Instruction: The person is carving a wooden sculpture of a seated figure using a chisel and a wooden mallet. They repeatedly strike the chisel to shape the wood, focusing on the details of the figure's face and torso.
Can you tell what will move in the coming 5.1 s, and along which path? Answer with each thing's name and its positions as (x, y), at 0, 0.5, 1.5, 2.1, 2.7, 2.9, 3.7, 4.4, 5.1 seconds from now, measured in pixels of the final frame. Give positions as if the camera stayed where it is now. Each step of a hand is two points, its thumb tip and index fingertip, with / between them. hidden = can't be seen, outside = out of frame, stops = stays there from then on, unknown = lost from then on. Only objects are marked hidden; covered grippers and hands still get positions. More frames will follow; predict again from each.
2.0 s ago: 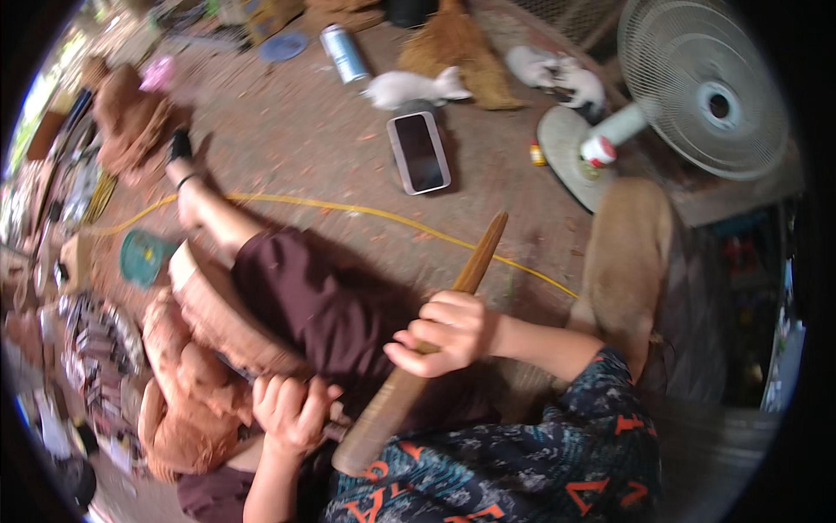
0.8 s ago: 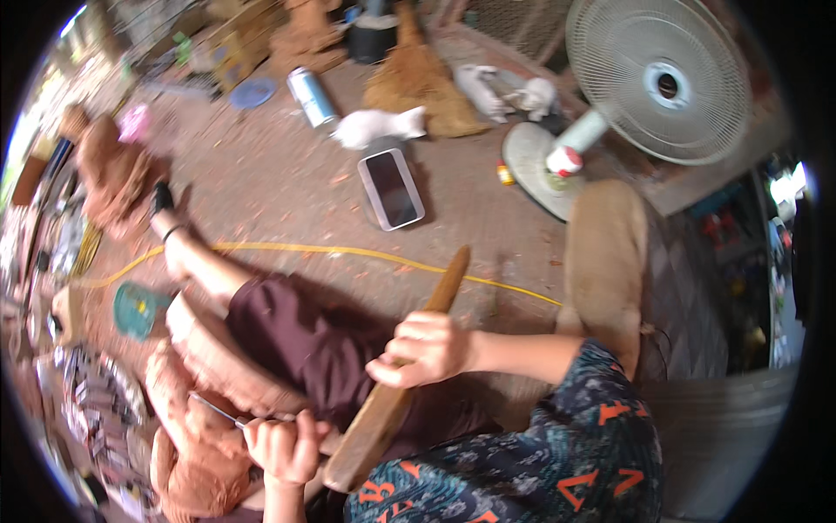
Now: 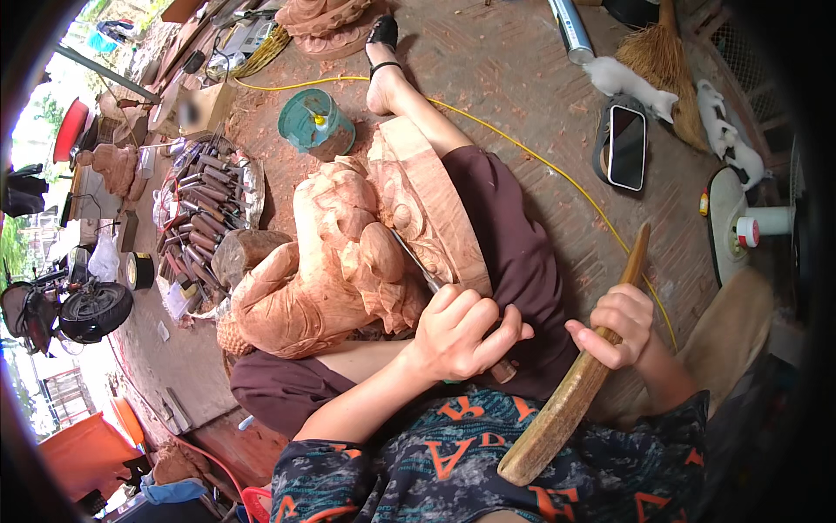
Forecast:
long wooden mallet: (588, 370) (580, 353) (577, 349) (581, 370) (580, 376) (587, 371) (576, 368) (578, 368) (574, 362)
narrow chisel with brown handle: (444, 293) (429, 293) (421, 288) (426, 301) (433, 303) (442, 302) (427, 310) (440, 297) (433, 304)
left hand: (527, 327)/(516, 313) (514, 347)/(506, 332) (497, 342)/(478, 329) (515, 381)/(500, 355) (517, 367)/(496, 347) (516, 352)/(495, 343) (513, 372)/(510, 356) (531, 338)/(518, 320) (522, 352)/(516, 336)
right hand: (574, 319)/(579, 324) (573, 302)/(583, 295) (589, 295)/(579, 318) (574, 309)/(578, 315) (568, 323)/(572, 329) (577, 316)/(576, 333) (566, 316)/(577, 315) (569, 321)/(573, 324) (570, 321)/(574, 314)

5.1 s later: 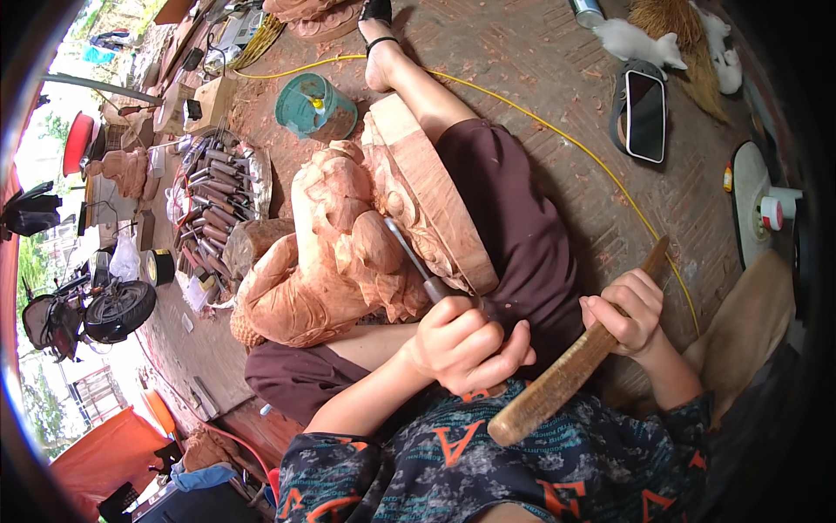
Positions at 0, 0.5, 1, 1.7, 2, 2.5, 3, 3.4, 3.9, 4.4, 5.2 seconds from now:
long wooden mallet: (588, 352) (594, 348) (591, 326) (591, 350) (601, 356) (592, 359) (601, 374) (588, 343) (580, 286) (583, 284) (431, 162)
narrow chisel with brown handle: (438, 290) (434, 275) (398, 283) (434, 280) (430, 279) (428, 284) (437, 283) (427, 271) (321, 298) (346, 340) (231, 337)
wooden seated figure sculpture on lotus base: (353, 238) (353, 238) (353, 238) (353, 238) (353, 238) (353, 238) (353, 238) (353, 238) (362, 238) (365, 246) (369, 255)
left hand: (532, 342)/(525, 325) (535, 306)/(523, 292) (518, 334)/(512, 319) (520, 334)/(505, 319) (518, 332)/(505, 317) (527, 346)/(514, 326) (530, 335)/(518, 318) (519, 311)/(505, 297) (398, 270)/(362, 216) (415, 309)/(389, 262) (240, 319)/(248, 324)
right hand: (586, 306)/(589, 301) (599, 290)/(601, 299) (589, 283)/(596, 272) (597, 285)/(593, 308) (603, 279)/(600, 301) (587, 290)/(594, 299) (583, 304)/(597, 330) (591, 289)/(595, 283) (579, 288)/(596, 252) (550, 323)/(568, 281) (418, 189)/(405, 120)

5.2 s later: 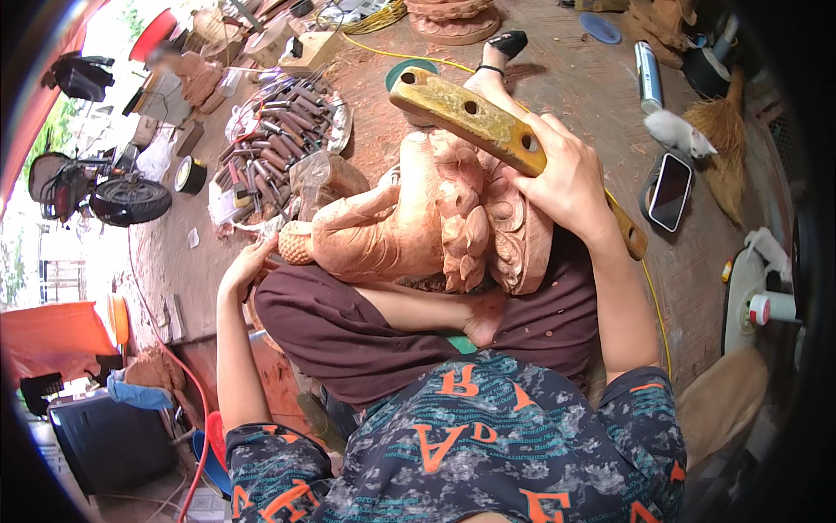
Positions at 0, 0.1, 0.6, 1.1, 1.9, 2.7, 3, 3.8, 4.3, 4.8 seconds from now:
long wooden mallet: (522, 150) (533, 150) (536, 162) (564, 161) (562, 166) (553, 243) (552, 285) (539, 286) (537, 289) (513, 274)
narrow chisel with brown handle: (256, 248) (260, 227) (257, 242) (257, 236) (258, 226) (276, 229) (305, 201) hidden hidden hidden
long gouge with dark handle: hidden hidden hidden hidden hidden hidden hidden hidden (328, 134) (330, 111)
wooden seated figure sculpture on lotus base: (421, 222) (428, 217) (422, 218) (435, 215) (436, 216) (429, 220) stops
short grey-brown log block: (324, 180) (324, 180) (324, 180) (327, 174) hidden (335, 197) stops
left hand: (275, 234)/(276, 244) (282, 211)/(287, 228) (281, 208)/(281, 229) (319, 203)/(301, 188) (446, 254)/(439, 248) (284, 230)/(282, 217) (327, 142)/(331, 119) (305, 151)/(291, 138) (337, 129)/(333, 131) (312, 88)/(314, 74)
right hand: (506, 166)/(516, 115) (518, 169)/(532, 122) (519, 187)/(540, 134) (551, 191)/(571, 150) (543, 189)/(569, 145) (519, 261)/(540, 219) (524, 330)/(532, 285) (511, 331)/(522, 295) (503, 331)/(519, 293) (487, 323)/(497, 287)

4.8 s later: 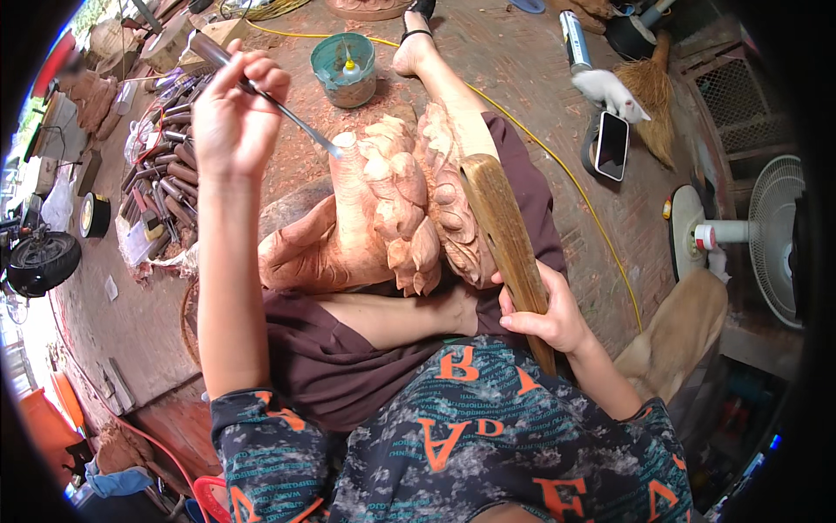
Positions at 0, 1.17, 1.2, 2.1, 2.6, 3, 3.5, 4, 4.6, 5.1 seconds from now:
long wooden mallet: (515, 261) outside outside (624, 68) outside outside (624, 50) (622, 50) hidden hidden
long gouge with dark handle: (259, 89) (401, 88) (404, 91) (404, 76) (401, 85) (389, 82) (386, 79) (398, 83) (390, 85) (406, 88)
left hand: (235, 58)/(237, 42) outside outside outside outside outside outside outside outside/(358, 4) outside/(382, 7)
right hand: (500, 323)/(496, 279) outside outside outside (527, 3)/outside outside outside outside outside outside

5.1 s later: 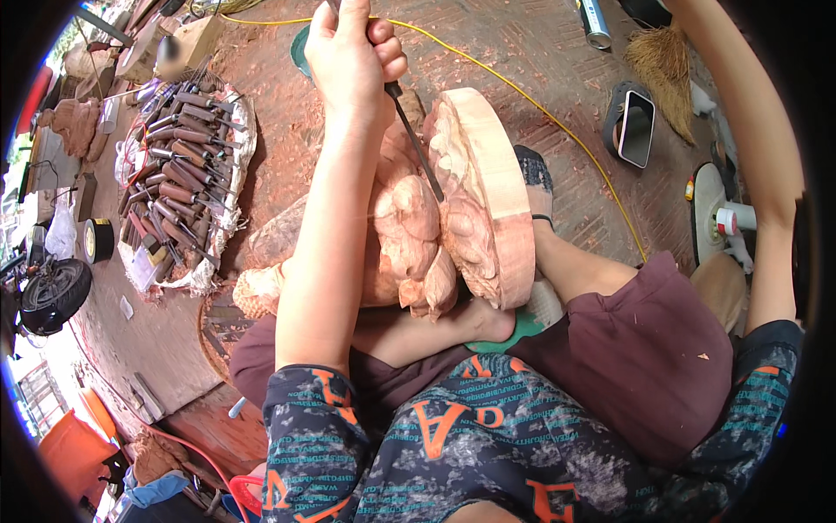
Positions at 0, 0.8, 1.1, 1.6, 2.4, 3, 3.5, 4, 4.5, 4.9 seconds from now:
long wooden mallet: hidden (643, 18) hidden hidden hidden (670, 58) (655, 75) (638, 76) (651, 74) (662, 72)
long gouge with dark handle: (392, 89) (389, 82) (398, 93) (399, 84) (399, 86) (408, 95) (350, 80) (384, 84) (393, 88) (402, 92)

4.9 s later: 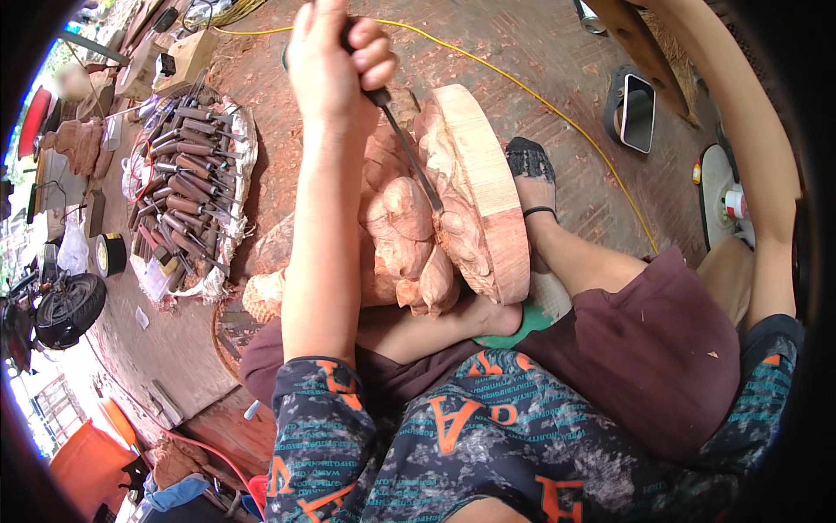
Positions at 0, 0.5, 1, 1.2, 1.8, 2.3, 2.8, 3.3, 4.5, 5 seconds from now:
long wooden mallet: (640, 46) (629, 31) (615, 13) (618, 30) (607, 39) (631, 35) (655, 32) (626, 44) (624, 39) (666, 37)
long gouge with dark handle: (380, 98) (379, 94) (393, 94) (390, 100) (368, 93) (381, 95) (391, 97) (376, 98) (380, 100) (401, 93)
left hand: outside outside outside/(346, 4) outside/(345, 3) outside outside outside outside outside outside

